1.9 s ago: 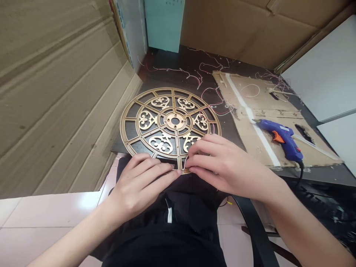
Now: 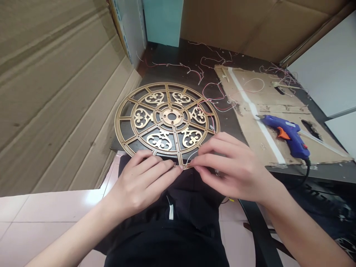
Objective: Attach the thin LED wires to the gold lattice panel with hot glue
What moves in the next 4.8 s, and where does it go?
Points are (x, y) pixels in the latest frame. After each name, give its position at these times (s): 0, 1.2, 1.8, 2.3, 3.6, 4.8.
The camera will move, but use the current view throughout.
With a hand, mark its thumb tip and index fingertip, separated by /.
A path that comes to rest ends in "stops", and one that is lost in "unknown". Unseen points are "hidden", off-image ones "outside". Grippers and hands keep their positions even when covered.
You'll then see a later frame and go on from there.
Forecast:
thin red and white LED wire: (212, 129) (210, 125) (205, 120) (205, 119) (216, 128) (216, 130)
right hand: (199, 165)/(193, 168) (193, 163)/(189, 165) (185, 162)/(189, 171) (184, 162)/(190, 172) (191, 173)/(189, 165) (184, 171)/(185, 174)

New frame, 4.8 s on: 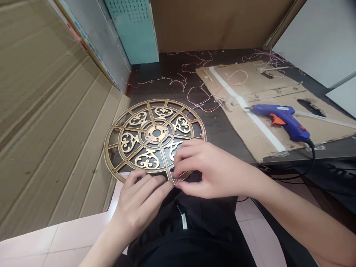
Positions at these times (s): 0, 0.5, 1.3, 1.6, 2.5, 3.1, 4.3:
thin red and white LED wire: (202, 136) (201, 133) (199, 130) (200, 128) (203, 136) (205, 136) (203, 135)
left hand: (159, 185)/(172, 186) (158, 186)/(171, 186) (159, 185)/(170, 185) (159, 187)/(170, 186) (161, 188)/(172, 185) (162, 189)/(174, 187) (167, 190)/(176, 184)
right hand: (178, 182)/(180, 184) (181, 177)/(182, 187) (180, 174)/(186, 182) (181, 173)/(185, 182) (184, 179)/(186, 176) (186, 179)/(188, 182) (188, 174)/(187, 183)

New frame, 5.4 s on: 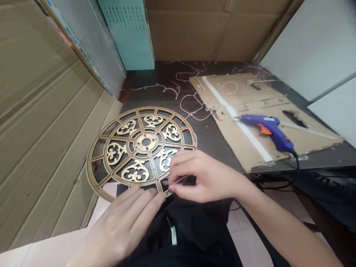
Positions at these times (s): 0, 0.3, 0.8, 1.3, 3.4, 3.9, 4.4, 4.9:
round gold lattice panel: (146, 142) (143, 141) hidden hidden hidden hidden (143, 149) (143, 149)
thin red and white LED wire: (196, 145) (195, 144) (192, 152) (193, 153) hidden hidden (188, 164) (184, 155)
thin wooden stick: hidden hidden hidden hidden hidden hidden (193, 187) (186, 183)
right hand: (175, 189)/(175, 193) (173, 190)/(171, 193) (176, 204)/(170, 198) (181, 201)/(175, 197) unknown

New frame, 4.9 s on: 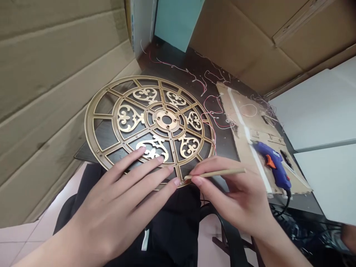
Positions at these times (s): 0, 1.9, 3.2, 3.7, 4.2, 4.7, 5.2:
thin red and white LED wire: (215, 145) (216, 144) (218, 152) (218, 153) (218, 152) (217, 152) (219, 148)
thin wooden stick: (215, 174) hidden (223, 205) (221, 206) (220, 206) (218, 194) (218, 195)
left hand: (153, 196)/(176, 184) (147, 223)/(179, 204) (145, 219)/(175, 196) (147, 218)/(176, 197) (147, 218)/(176, 190) (146, 215)/(177, 190) (149, 214)/(178, 191)

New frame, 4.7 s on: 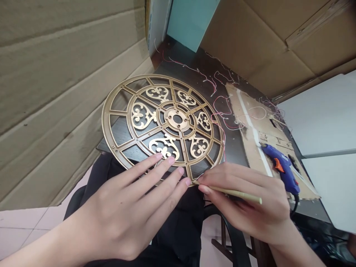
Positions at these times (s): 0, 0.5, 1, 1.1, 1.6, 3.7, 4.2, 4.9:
thin red and white LED wire: (224, 152) (225, 148) (223, 147) (224, 148) (224, 146) (222, 161) stops
thin wooden stick: (229, 192) (230, 192) (224, 180) (224, 182) (223, 182) (201, 188) (195, 191) (197, 196)
right hand: (205, 187)/(202, 191) (203, 187)/(202, 194) (204, 184)/(201, 189) (204, 184)/(200, 189) (202, 184)/(200, 189) (197, 189)/(195, 204) (191, 192)/(191, 204) (188, 195)/(186, 202)

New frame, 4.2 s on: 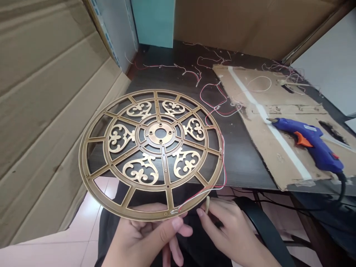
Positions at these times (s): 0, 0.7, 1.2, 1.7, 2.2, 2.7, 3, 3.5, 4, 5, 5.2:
thin red and white LED wire: (225, 171) (225, 171) (225, 171) (223, 168) (220, 162) (221, 166) (222, 164) (222, 162) (225, 160) (226, 156) (225, 157)
thin wooden stick: (207, 205) (211, 211) (194, 224) hidden (263, 186) (254, 161) (261, 163) (228, 205) (227, 189) (230, 180) (231, 181)
left hand: (181, 217)/(189, 224) (169, 208)/(178, 206) (191, 242)/(180, 265) (185, 220)/(194, 211) (197, 194)/(199, 207) (176, 225)/(177, 229) (140, 228)/(170, 221) (145, 231)/(174, 219) (166, 228)/(176, 224) (185, 232)/(204, 211) (194, 212)/(201, 206)
right hand: (202, 209)/(206, 224) (200, 212)/(200, 221) (192, 237)/(210, 248) unknown

